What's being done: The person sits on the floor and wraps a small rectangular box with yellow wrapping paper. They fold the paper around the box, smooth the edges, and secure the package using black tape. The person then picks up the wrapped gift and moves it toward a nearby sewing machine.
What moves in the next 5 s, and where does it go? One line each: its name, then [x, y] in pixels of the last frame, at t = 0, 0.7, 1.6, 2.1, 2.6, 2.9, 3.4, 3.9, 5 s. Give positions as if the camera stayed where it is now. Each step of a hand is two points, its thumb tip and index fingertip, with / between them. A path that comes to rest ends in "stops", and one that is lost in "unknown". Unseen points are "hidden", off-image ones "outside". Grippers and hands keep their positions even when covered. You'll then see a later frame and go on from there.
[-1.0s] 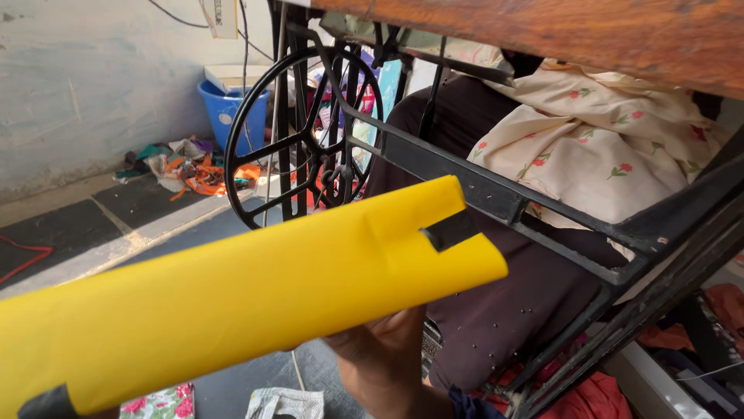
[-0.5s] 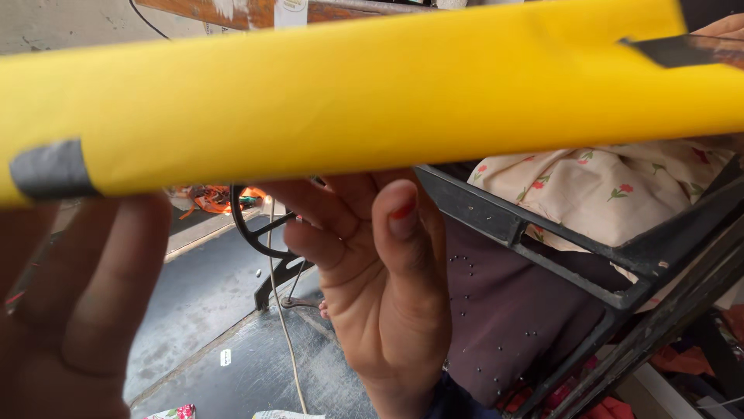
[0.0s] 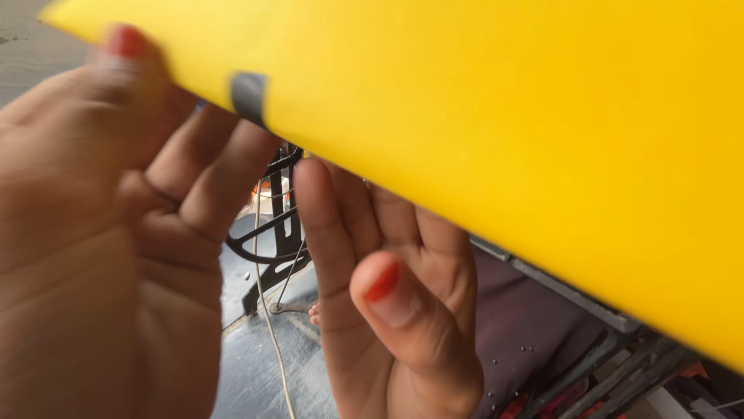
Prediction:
yellow wrapped box with black tape: [465, 105] [476, 58] [505, 10] [505, 10] hidden hidden hidden hidden hidden
left hand: [98, 84]/[134, 48] [199, 52]/[217, 22] [268, 232]/[240, 130] unknown
right hand: [374, 239]/[401, 118] [450, 243]/[510, 157] [386, 328]/[398, 203] outside unknown

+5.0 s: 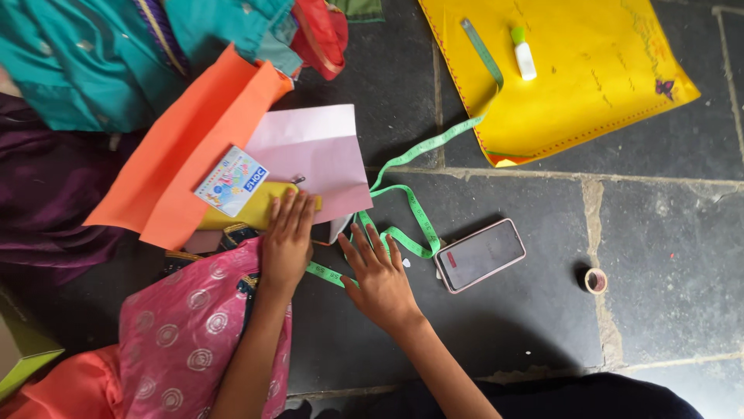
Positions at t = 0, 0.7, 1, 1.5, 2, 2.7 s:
pale pink paper sheet: [305, 161] [292, 156] [263, 165] [472, 206] [697, 323] [633, 416]
small yellow fabric piece: [256, 207] [255, 188] [284, 187] [329, 187] [329, 187] hidden
small DOMS crayon box: [231, 180] [242, 164] hidden hidden hidden hidden
left hand: [305, 225]/[311, 194] [274, 209]/[286, 191] [243, 205]/[246, 207] [484, 276]/[510, 261] outside outside
right hand: [344, 278]/[343, 234] [353, 260]/[345, 226] [362, 263]/[356, 230] [488, 326]/[489, 304] outside outside

